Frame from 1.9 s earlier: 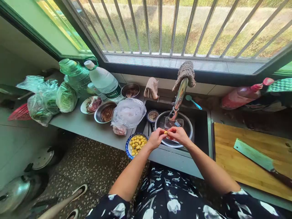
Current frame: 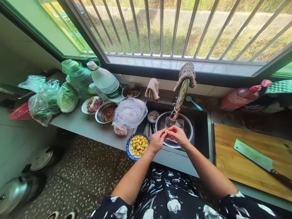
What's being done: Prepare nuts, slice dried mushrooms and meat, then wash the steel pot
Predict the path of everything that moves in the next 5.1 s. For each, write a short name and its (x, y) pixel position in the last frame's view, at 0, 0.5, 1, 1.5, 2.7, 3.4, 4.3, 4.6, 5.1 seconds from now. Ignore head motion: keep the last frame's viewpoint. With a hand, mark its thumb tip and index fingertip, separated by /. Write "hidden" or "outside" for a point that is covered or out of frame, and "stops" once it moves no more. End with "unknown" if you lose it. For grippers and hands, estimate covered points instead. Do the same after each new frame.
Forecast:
right hand: (168, 131)/(169, 131) (168, 131)/(168, 131) (170, 130)/(168, 131) (167, 134)/(167, 134) (168, 135)/(166, 136) stops

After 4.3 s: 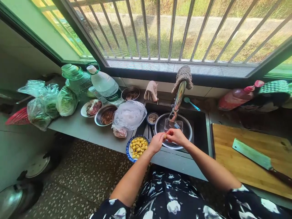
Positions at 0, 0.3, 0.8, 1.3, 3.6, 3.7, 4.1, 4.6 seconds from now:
left hand: (165, 135)/(167, 135) (164, 135)/(167, 135) (165, 133)/(167, 133) (166, 134)/(169, 135) (171, 123)/(173, 121) (173, 124)/(175, 123) (174, 124)/(172, 122) (170, 128)/(167, 122)
right hand: (166, 136)/(166, 137) (166, 136)/(166, 138) (166, 136)/(166, 138) (166, 136)/(167, 139) (163, 128)/(162, 129) (164, 127)/(163, 129) (171, 122)/(172, 124) (167, 125)/(168, 127)

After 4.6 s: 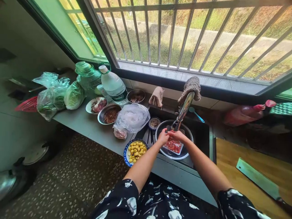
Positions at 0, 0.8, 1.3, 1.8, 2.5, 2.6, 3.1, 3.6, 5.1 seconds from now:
blue and white patterned bowl: (136, 152) (136, 152) (136, 153) (148, 143) (166, 138) (166, 138) (167, 140) (166, 138) (147, 137)
pile of yellow peeled chestnuts: (137, 151) (137, 151) (130, 154) (146, 143) (167, 137) (167, 138) (170, 140) hidden (148, 136)
left hand: (172, 136)/(169, 130) (142, 140)/(145, 138) (130, 160)/(131, 154) (143, 148)/(143, 140) (167, 142)/(162, 133) (168, 143)/(163, 133) (171, 146)/(165, 136) (170, 147)/(163, 136) (131, 142)/(140, 132)
right hand: (169, 133)/(170, 135) (147, 146)/(148, 145) (131, 158)/(129, 151) (149, 142)/(149, 133) (167, 136)/(167, 130) (168, 136)/(167, 130) (173, 137)/(170, 131) (168, 138)/(167, 132) (159, 122)/(157, 119)

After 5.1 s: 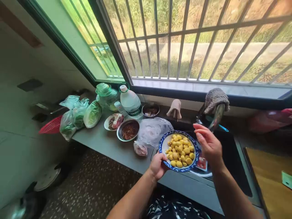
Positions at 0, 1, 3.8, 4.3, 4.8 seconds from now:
blue and white patterned bowl: (179, 151) (142, 102) (205, 147) (200, 148) (205, 146)
pile of yellow peeled chestnuts: (180, 151) (145, 103) (157, 111) stops
left hand: (167, 159)/(171, 147) (143, 105)/(142, 102) unknown
right hand: (200, 136)/(195, 133) (159, 109)/(158, 110) (203, 156)/(200, 155) (203, 135)/(202, 137) unknown

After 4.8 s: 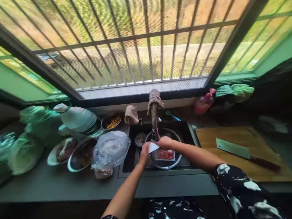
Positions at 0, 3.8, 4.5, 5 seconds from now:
blue and white patterned bowl: (153, 147) (277, 122) stops
small steel bowl with dried mushrooms: (112, 122) (207, 140) (211, 134) (210, 133)
pile of yellow peeled chestnuts: (114, 123) (208, 142) (211, 139) (211, 138)
left hand: (151, 151)/(152, 143) (221, 152)/(211, 148) (210, 138)/(205, 135) (210, 138)/(204, 135)

